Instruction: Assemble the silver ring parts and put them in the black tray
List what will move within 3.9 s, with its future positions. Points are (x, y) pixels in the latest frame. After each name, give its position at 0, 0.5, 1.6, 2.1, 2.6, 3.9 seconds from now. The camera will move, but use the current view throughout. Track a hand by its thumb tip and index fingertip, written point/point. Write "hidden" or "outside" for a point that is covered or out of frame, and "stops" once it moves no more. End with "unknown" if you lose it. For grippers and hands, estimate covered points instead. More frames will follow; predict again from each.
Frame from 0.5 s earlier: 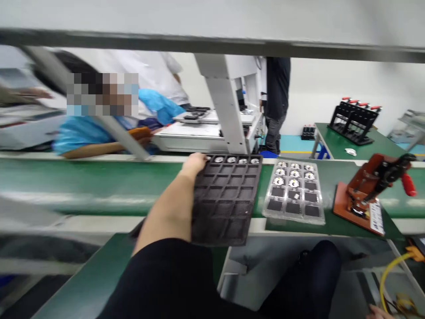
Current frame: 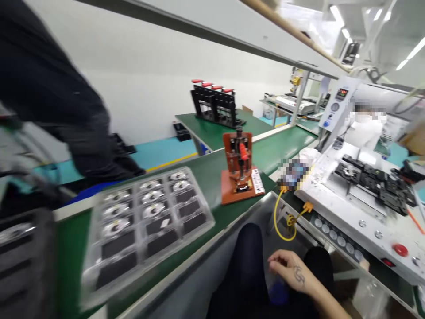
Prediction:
silver ring part: (351, 174) (351, 174) (345, 163) (360, 205) (361, 214) (361, 214)
right hand: (269, 262)/(267, 267) (306, 269)/(305, 272) (309, 266)/(307, 273) (369, 234)/(359, 224) (369, 223)/(372, 208) (370, 222)/(365, 209)

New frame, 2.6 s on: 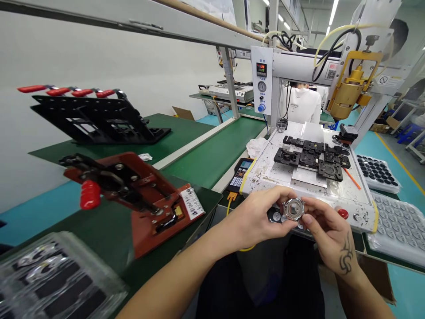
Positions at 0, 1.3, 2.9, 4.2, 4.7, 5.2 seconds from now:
silver ring part: (294, 209) (295, 209) (268, 170) stops
silver ring part: outside outside outside (91, 264) (255, 217) (293, 160)
left hand: (293, 222)/(296, 203) (297, 223)/(296, 202) (250, 142)/(250, 140) (74, 273)/(77, 272) (246, 222)/(256, 221) (261, 195)/(262, 181)

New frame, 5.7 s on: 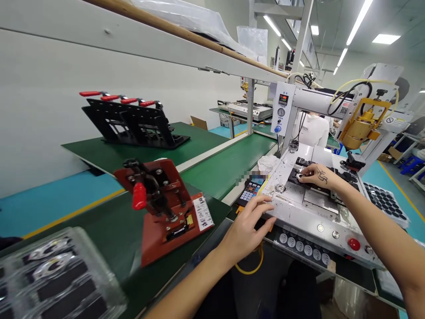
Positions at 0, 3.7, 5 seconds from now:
black and orange handheld controller: (251, 191) (254, 187) (248, 284)
left hand: (272, 218)/(275, 211) (255, 191)/(250, 186) (237, 283)/(242, 263)
right hand: (299, 179)/(301, 176) (288, 293)/(287, 301) (256, 268)/(249, 262)

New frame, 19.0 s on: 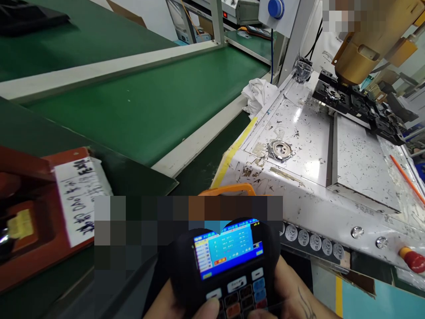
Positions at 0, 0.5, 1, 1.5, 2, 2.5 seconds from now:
black and orange handheld controller: (235, 282) (235, 282) (244, 284) (249, 309) outside outside
right hand: outside/(245, 245) outside/(246, 245) outside/(239, 252) outside/(249, 280) (270, 317)/(247, 292) outside/(248, 307)

